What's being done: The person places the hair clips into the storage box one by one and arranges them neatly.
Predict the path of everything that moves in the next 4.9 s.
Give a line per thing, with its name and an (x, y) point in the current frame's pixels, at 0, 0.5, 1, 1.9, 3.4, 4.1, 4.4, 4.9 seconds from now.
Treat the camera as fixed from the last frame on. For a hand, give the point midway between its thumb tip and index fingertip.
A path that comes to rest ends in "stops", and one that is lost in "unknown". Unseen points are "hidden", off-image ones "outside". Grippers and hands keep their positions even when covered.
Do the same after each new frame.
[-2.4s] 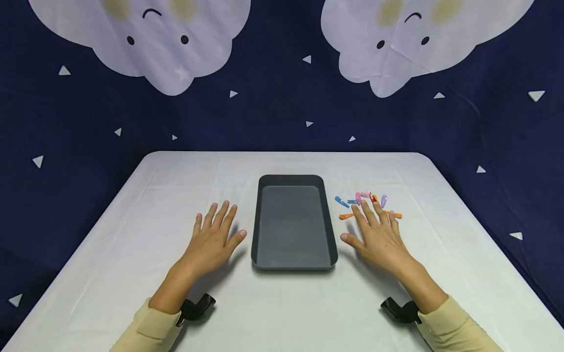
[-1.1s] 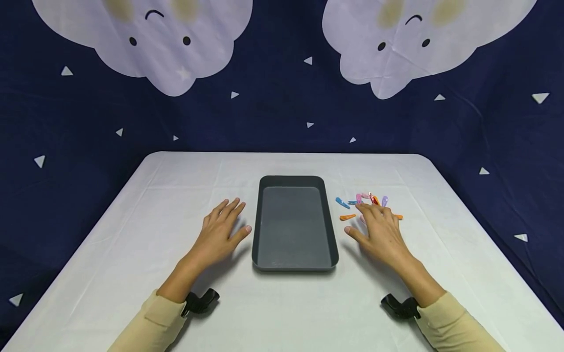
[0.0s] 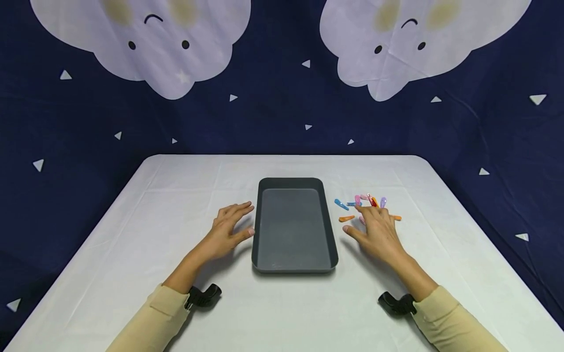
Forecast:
orange hair clip: (346, 219) (346, 219) (346, 219) (346, 219) (343, 213) (320, 197) (304, 194) (286, 194)
right hand: (352, 217) (351, 216) (352, 219) (349, 221) (345, 211) (320, 196) (304, 193) (285, 192)

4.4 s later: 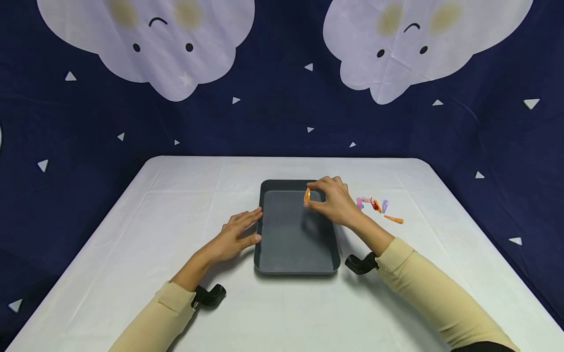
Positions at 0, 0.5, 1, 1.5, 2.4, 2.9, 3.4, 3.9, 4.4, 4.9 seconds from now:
orange hair clip: (307, 197) (289, 196) (274, 199) (269, 203) (266, 206) stops
right hand: (307, 195) (288, 194) (274, 198) (267, 201) (264, 203) (263, 206) (264, 207) (264, 207) (272, 201) (286, 192)

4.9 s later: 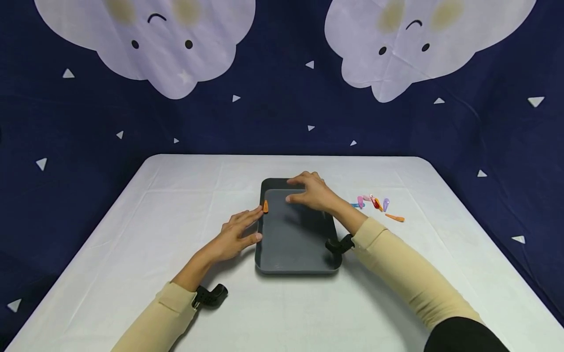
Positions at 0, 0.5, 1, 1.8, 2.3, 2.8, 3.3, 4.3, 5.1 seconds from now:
right hand: (287, 190) (306, 188) (332, 194) (361, 218) (364, 228) (370, 229) stops

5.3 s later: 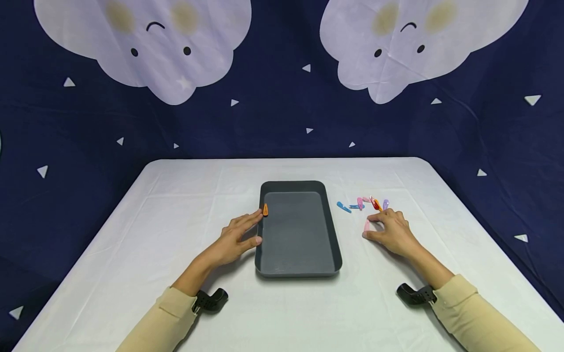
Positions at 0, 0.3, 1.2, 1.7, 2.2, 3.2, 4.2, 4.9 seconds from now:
light pink hair clip: (367, 227) (366, 227) (354, 215) (335, 202) (314, 196) (278, 195) (270, 205) (269, 208)
right hand: (368, 227) (368, 227) (354, 214) (335, 202) (312, 195) (278, 194) (270, 204) (268, 208)

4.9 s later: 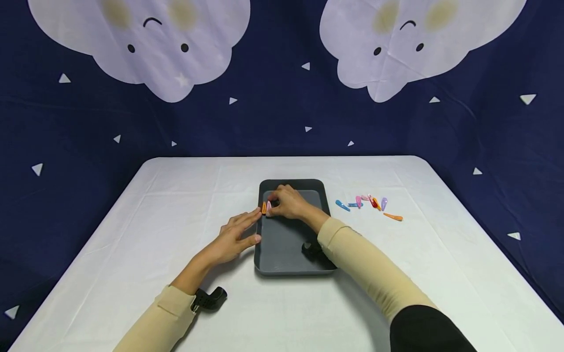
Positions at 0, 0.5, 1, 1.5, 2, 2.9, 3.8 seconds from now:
right hand: (267, 207) (267, 208) (267, 208) (267, 208) (271, 202) (291, 191) (341, 194)

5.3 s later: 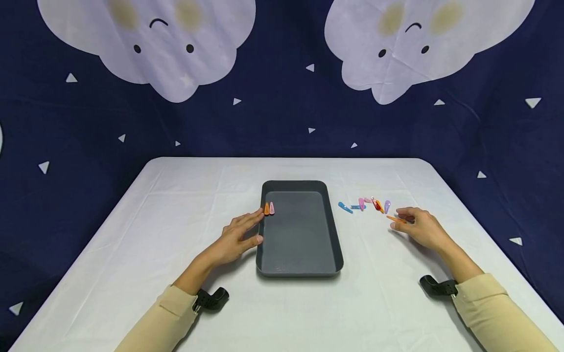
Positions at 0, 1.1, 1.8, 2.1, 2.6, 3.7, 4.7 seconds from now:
orange hair clip: (397, 219) (395, 219) (393, 219) (393, 219) (393, 216) (361, 199) (314, 189)
right hand: (395, 218) (398, 217) (395, 218) (395, 219) (394, 215) (361, 199) (314, 190)

